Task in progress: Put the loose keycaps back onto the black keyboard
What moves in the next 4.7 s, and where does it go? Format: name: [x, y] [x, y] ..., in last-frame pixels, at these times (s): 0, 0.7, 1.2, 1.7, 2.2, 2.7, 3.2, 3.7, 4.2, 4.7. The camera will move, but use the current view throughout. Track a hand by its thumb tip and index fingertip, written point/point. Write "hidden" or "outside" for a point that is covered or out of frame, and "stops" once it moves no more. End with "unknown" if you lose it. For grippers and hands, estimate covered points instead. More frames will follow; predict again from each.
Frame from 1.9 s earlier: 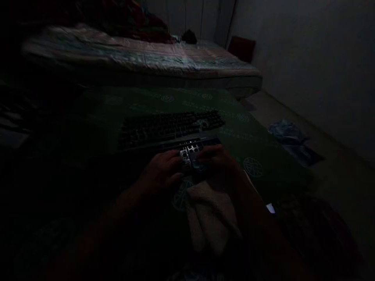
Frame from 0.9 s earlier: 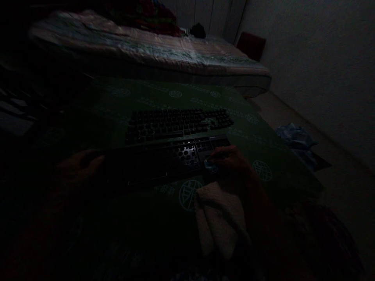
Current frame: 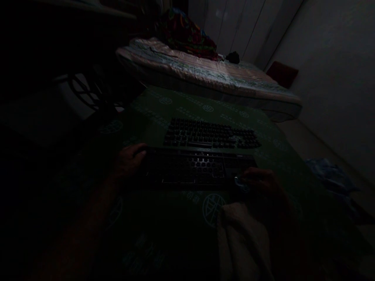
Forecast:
small blue cleaning brush: [241, 183] [249, 183] [250, 183] [248, 184] [257, 184] [248, 180] [257, 180] [253, 183] [261, 185] [260, 182]
right hand: [242, 180]/[241, 179] [250, 180]/[249, 179] [250, 180]/[249, 179] [251, 181]/[250, 181] [256, 179]/[254, 179] [253, 177]/[252, 176] [257, 177]/[255, 176] [256, 179]/[254, 178] [261, 180]/[260, 179] [262, 180]/[260, 179]

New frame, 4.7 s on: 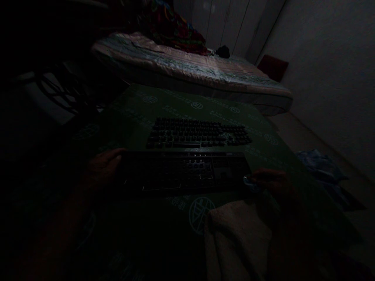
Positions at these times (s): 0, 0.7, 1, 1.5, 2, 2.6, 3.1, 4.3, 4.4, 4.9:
small blue cleaning brush: [250, 183] [251, 180] [252, 178] [247, 179] [250, 179] [248, 176] [249, 174] [242, 173] [240, 174] [238, 165]
right hand: [252, 180]/[251, 179] [254, 177]/[253, 176] [254, 175]/[253, 174] [250, 176]/[249, 174] [252, 175]/[251, 174] [252, 173]/[250, 172] [250, 171]/[250, 170] [246, 171]/[245, 170] [244, 173]/[243, 172] [240, 163]/[239, 163]

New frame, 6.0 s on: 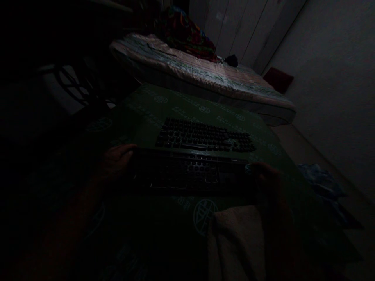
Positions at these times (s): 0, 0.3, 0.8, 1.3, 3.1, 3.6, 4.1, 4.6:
small blue cleaning brush: [249, 169] [237, 166] [243, 166] [232, 164] [238, 163] [237, 168] [241, 184] [238, 175]
black keyboard base without keycaps: [191, 173] [190, 172] [190, 172] [189, 172] hidden [182, 170] [187, 171] [187, 172]
right hand: [251, 167]/[249, 167] [242, 167]/[239, 166] [247, 167]/[245, 166] [236, 165]/[233, 164] [241, 164]/[236, 163] [242, 171]/[236, 168] [246, 187]/[240, 184] [243, 181]/[237, 177]

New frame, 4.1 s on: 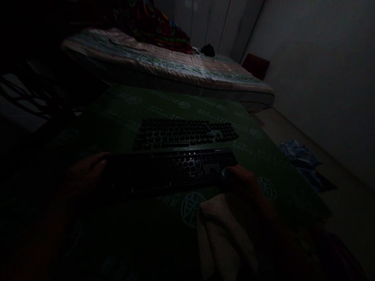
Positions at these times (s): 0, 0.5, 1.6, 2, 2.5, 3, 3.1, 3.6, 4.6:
small blue cleaning brush: [225, 173] [222, 165] [226, 173] [218, 169] [208, 172] [220, 161] [218, 166] [220, 156] [227, 164]
right hand: [230, 176]/[225, 174] [227, 170]/[222, 167] [232, 177]/[225, 174] [223, 175]/[217, 172] [214, 176]/[206, 176] [225, 165]/[219, 162] [225, 169]/[219, 166] [226, 158]/[222, 157] [232, 168]/[227, 166]

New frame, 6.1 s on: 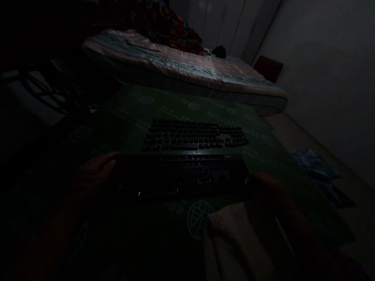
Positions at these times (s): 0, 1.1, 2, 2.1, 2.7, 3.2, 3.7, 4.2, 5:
small blue cleaning brush: [248, 180] [239, 159] [162, 157] [150, 158] hidden hidden hidden hidden hidden
left hand: [115, 160]/[120, 156] [114, 162]/[120, 157] [113, 167]/[120, 156] [110, 166]/[117, 154] [112, 170]/[113, 157] [114, 168]/[123, 157] [114, 167]/[127, 159] [113, 165]/[126, 159] [113, 164]/[123, 159]
right hand: [253, 182]/[247, 180] [242, 163]/[238, 161] [168, 161]/[163, 161] [154, 162]/[150, 161] [118, 154]/[116, 156] [137, 152]/[136, 157] [173, 151]/[172, 156] [207, 150]/[207, 154] [238, 151]/[239, 153]

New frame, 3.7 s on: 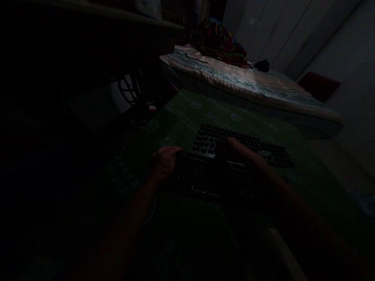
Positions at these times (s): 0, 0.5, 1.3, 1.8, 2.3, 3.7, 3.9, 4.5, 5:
small blue cleaning brush: hidden hidden hidden [293, 175] [302, 198] [287, 211] [283, 212] [253, 210] [230, 205]
right hand: [222, 152]/[220, 157] [252, 160]/[251, 163] [284, 169]/[285, 171] [294, 174]/[291, 173] [305, 195]/[298, 192] [295, 213]/[291, 208] [289, 214]/[283, 207] [261, 212]/[257, 206] [237, 206]/[234, 201]

